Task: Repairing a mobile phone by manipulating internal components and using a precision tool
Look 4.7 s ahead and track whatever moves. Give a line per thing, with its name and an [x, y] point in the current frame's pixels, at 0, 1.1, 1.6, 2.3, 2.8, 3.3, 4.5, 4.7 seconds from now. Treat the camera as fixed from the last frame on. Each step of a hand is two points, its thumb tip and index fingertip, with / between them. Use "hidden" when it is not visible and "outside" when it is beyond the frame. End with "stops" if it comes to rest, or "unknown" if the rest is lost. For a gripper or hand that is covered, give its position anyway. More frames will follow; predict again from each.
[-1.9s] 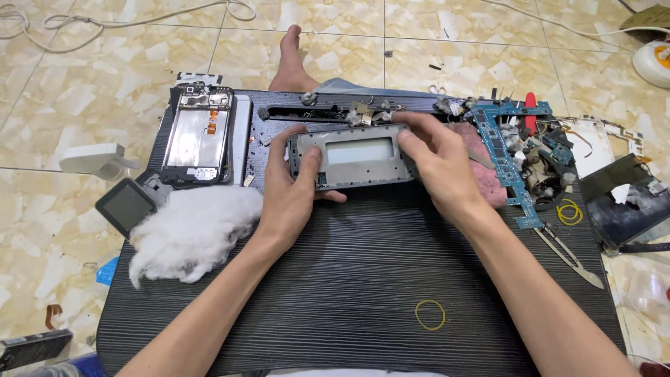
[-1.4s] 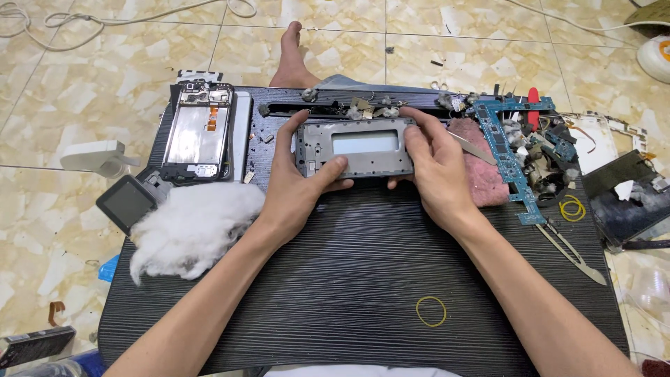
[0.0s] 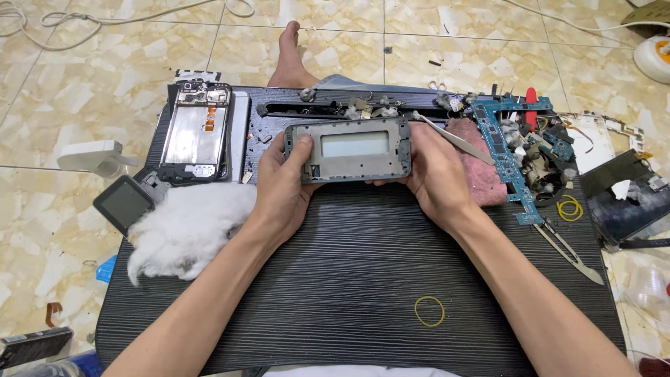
gray phone frame: [349, 152] [347, 154] [348, 160] [348, 169] [345, 159] [325, 163] [337, 161] [344, 176]
metal tweezers: [457, 141] [457, 141] [457, 141] [443, 127] [438, 120] [397, 127] [354, 139] [346, 141]
small gray cotton wad: [417, 114] [417, 114] [417, 114] [420, 114] [422, 108] [370, 111] hidden hidden
left hand: [306, 135]/[309, 131] [302, 129]/[310, 136] [326, 143]/[313, 135] [328, 146]/[302, 130] [331, 147]/[317, 136] [313, 116]/[321, 126] [301, 126]/[350, 117] [293, 127]/[340, 112]
right hand: [412, 128]/[394, 123] [393, 134]/[383, 149] [396, 131]/[383, 152] [440, 130]/[447, 125] [445, 131]/[448, 129] [402, 132]/[399, 127] [335, 158]/[330, 157] [361, 140]/[359, 139]

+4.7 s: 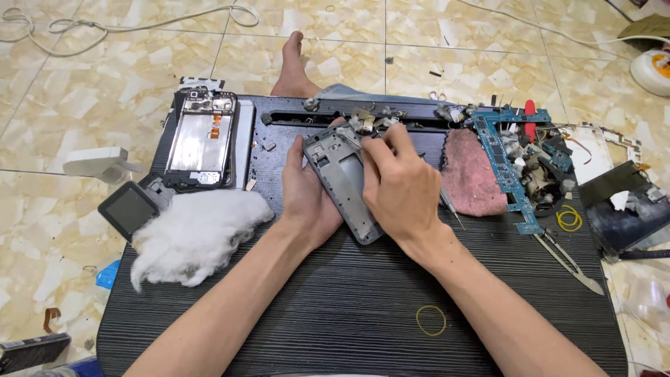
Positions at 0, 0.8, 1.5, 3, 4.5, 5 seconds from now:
metal tweezers: [356, 153] [352, 153] [342, 160] hidden [378, 160] [399, 144]
small gray cotton wad: hidden hidden [319, 151] hidden [352, 144] [379, 128]
left hand: [297, 135]/[344, 120] [328, 131]/[366, 128] [296, 126]/[358, 126] [299, 121]/[363, 126] [284, 122]/[349, 119] [286, 123]/[346, 115]
right hand: [365, 148]/[363, 148] [361, 156]/[357, 152] [352, 161]/[346, 163] [360, 162]/[357, 170] [381, 159]/[377, 159] [404, 147]/[399, 143]

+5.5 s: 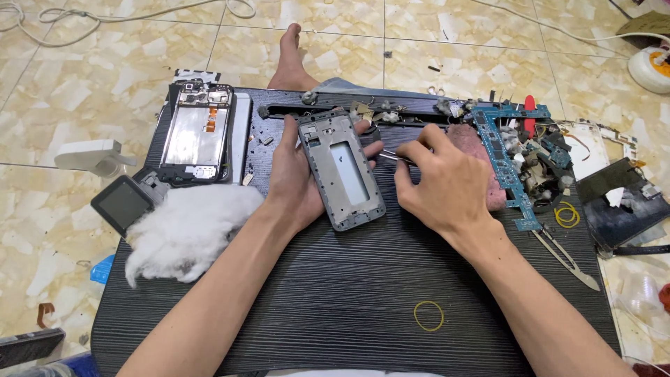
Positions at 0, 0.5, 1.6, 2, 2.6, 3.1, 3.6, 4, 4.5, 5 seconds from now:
metal tweezers: [399, 158] [367, 169] [362, 166] [361, 167] [409, 134] [399, 157] [397, 150] [383, 152] [364, 154] hidden
small gray cotton wad: hidden hidden hidden hidden [378, 152] [376, 151] [376, 140] [361, 144] [340, 148] hidden
left hand: [289, 117]/[348, 112] [288, 118]/[349, 116] [289, 118]/[345, 111] [289, 117]/[350, 113] [285, 122]/[345, 114] [277, 121]/[337, 112] [276, 121]/[338, 111] [284, 119]/[346, 113] [286, 120]/[348, 115] [297, 121]/[350, 113]
right hand: [399, 161]/[400, 156] [373, 175]/[367, 167] [373, 164]/[364, 168] [373, 167]/[364, 169] [415, 139]/[411, 134] [403, 164]/[401, 159] [402, 156]/[397, 151] [369, 160]/[362, 165] [371, 158]/[364, 160] [357, 169]/[352, 170]

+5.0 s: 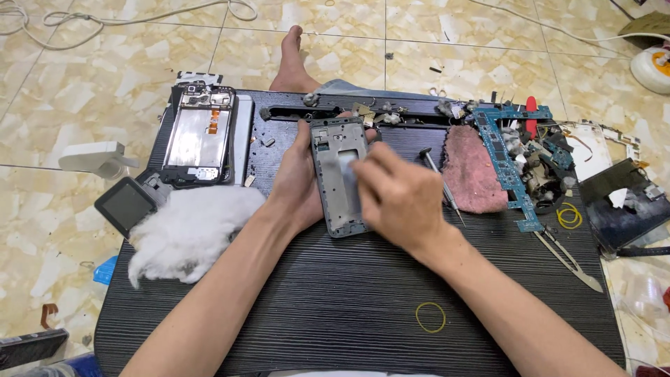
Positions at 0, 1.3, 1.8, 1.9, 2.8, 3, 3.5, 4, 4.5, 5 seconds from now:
gray phone frame: [344, 177] [345, 183] [342, 176] [343, 177] [333, 163] [317, 157] [308, 153] [308, 155] [315, 162] [338, 175]
metal tweezers: hidden [349, 167] [335, 208] [337, 208] [354, 204] [352, 203] [366, 187] [364, 188] [370, 165] [373, 156]
small gray cotton wad: hidden [328, 162] [315, 208] [317, 207] [328, 201] [331, 199] [347, 183] [346, 189] [348, 159] [353, 151]
left hand: [298, 122]/[351, 115] [319, 127]/[352, 117] [329, 125]/[353, 105] [329, 125]/[354, 106] [298, 115]/[315, 101] [280, 122]/[293, 113] [269, 130]/[276, 118] [265, 128]/[280, 120] [275, 127]/[294, 123] [316, 124]/[335, 127]
right hand: [358, 170]/[353, 172] [360, 167]/[351, 171] [354, 204]/[345, 215] [357, 184]/[353, 193] [364, 206]/[354, 213] [370, 205]/[360, 211] [379, 190]/[371, 192] [377, 193]/[366, 193] [382, 167]/[374, 168] [386, 163]/[376, 162]

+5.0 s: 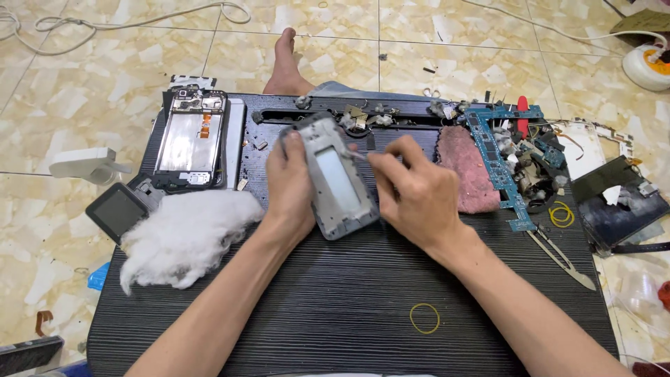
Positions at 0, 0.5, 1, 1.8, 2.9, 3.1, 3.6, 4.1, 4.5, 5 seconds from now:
gray phone frame: [331, 176] [338, 185] [334, 184] [326, 154] [329, 153] [334, 160] [342, 181] [345, 191] [344, 192] [348, 188]
metal tweezers: [365, 157] [371, 148] [371, 160] [424, 143] [417, 145] [418, 146] [448, 161] stops
small gray cotton wad: [346, 152] [351, 144] [351, 160] [404, 134] [399, 139] [399, 139] hidden hidden hidden hidden
left hand: [308, 126]/[328, 128] [320, 129]/[312, 134] [314, 134]/[325, 129] [288, 95]/[301, 77] [287, 107]/[331, 103] [295, 108]/[338, 105] [325, 126]/[326, 126] [348, 122]/[354, 144] [340, 126]/[342, 142] [331, 121]/[344, 135]
right hand: [379, 163]/[369, 163] [382, 154]/[375, 154] [384, 162]/[375, 166] [432, 147]/[430, 147] [424, 150]/[422, 149] [424, 148]/[422, 147] [354, 137]/[363, 136] [349, 130]/[347, 148] [340, 129]/[339, 148] [349, 124]/[350, 147]

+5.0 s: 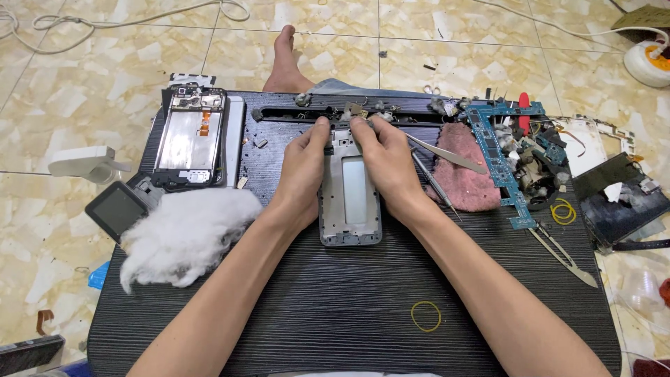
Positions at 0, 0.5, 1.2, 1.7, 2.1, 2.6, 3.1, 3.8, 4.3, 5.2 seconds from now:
gray phone frame: [349, 184] [350, 189] [349, 184] [351, 179] [347, 176] [347, 174] [348, 178] [357, 213] stops
left hand: [332, 116]/[344, 131] [339, 117]/[345, 133] [331, 117]/[342, 129] [321, 101]/[345, 117] [302, 103]/[354, 117] [299, 102]/[356, 117] [310, 111]/[340, 120] [348, 154]/[347, 152] [347, 156]/[343, 154] [359, 157]/[361, 154]
right hand: [349, 119]/[351, 143] [339, 121]/[341, 142] [332, 118]/[339, 137] [353, 121]/[360, 130] [327, 178]/[324, 172] [324, 190]/[325, 188] [352, 159]/[352, 160] [380, 144]/[381, 143] [373, 141]/[375, 143] [380, 146]/[379, 146]

